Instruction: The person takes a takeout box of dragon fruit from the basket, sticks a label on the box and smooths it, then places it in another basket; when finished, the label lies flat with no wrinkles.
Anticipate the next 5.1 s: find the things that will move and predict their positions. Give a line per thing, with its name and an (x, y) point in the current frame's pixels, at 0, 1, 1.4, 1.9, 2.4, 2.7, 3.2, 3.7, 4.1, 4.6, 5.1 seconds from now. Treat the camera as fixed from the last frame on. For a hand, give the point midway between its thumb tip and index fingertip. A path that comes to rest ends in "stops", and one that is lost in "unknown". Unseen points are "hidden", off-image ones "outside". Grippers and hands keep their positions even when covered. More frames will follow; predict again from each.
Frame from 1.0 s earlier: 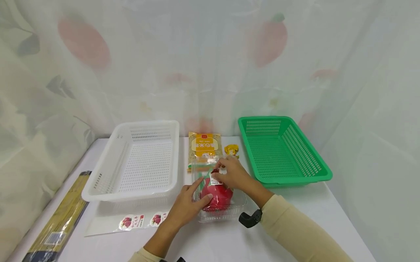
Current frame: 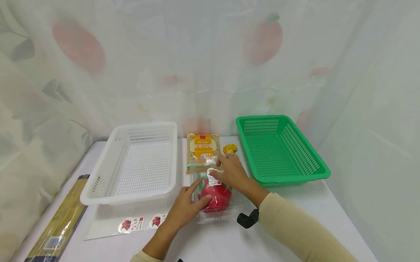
left hand: (201, 188) (201, 188) (201, 188) (201, 188) (201, 188) (201, 188) (200, 189) (195, 185) (189, 179) (180, 176) (163, 173)
right hand: (209, 171) (228, 177) (229, 183) (231, 183) (231, 186) stops

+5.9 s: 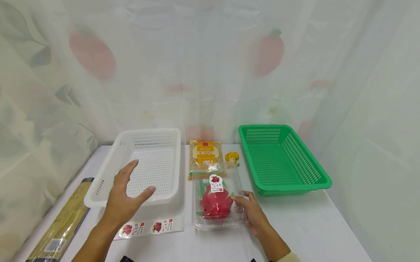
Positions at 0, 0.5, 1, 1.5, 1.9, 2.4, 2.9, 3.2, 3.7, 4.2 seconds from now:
clear takeout box with dragon fruit: (217, 201) (217, 201) (217, 200) (217, 201) (217, 201) (217, 201) (218, 201) (220, 198) (219, 191) (209, 174)
white dragon fruit label sticker: (216, 183) (216, 183) (216, 183) (216, 183) (216, 183) (216, 183) (217, 183) (220, 180) (219, 172) (209, 154)
left hand: (140, 175) (115, 176) (98, 179) (91, 184) (94, 187) (96, 188) unknown
right hand: (233, 195) (233, 195) (233, 195) (233, 195) (233, 195) (233, 194) (235, 193) (238, 192) (238, 186) (230, 167)

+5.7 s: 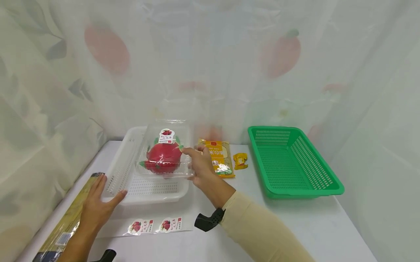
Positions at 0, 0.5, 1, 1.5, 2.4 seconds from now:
clear takeout box with dragon fruit: (165, 153) (156, 157) (145, 163) (142, 170) (143, 174)
white dragon fruit label sticker: (167, 136) (156, 141) (144, 146) (141, 154) (143, 161)
right hand: (184, 147) (173, 150) (160, 154) (155, 161) (156, 173)

